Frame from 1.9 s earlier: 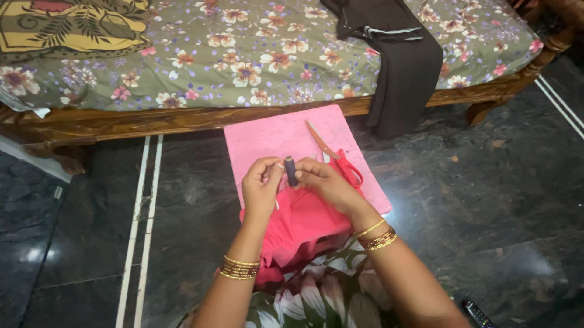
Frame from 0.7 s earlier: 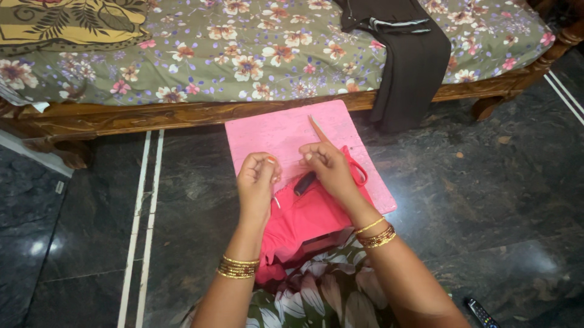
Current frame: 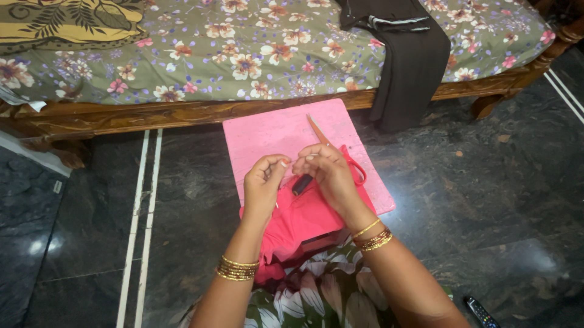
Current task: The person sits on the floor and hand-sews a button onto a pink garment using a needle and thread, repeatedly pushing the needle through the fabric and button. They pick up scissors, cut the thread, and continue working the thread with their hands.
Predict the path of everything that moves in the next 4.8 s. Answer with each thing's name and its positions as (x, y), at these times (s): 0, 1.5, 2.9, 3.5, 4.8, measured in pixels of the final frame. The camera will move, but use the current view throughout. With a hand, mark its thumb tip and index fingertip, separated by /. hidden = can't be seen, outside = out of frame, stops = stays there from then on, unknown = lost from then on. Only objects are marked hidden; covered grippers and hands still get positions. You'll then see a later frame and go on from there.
right hand: (312, 158)/(303, 154) (301, 165)/(298, 159) (299, 167)/(295, 163) stops

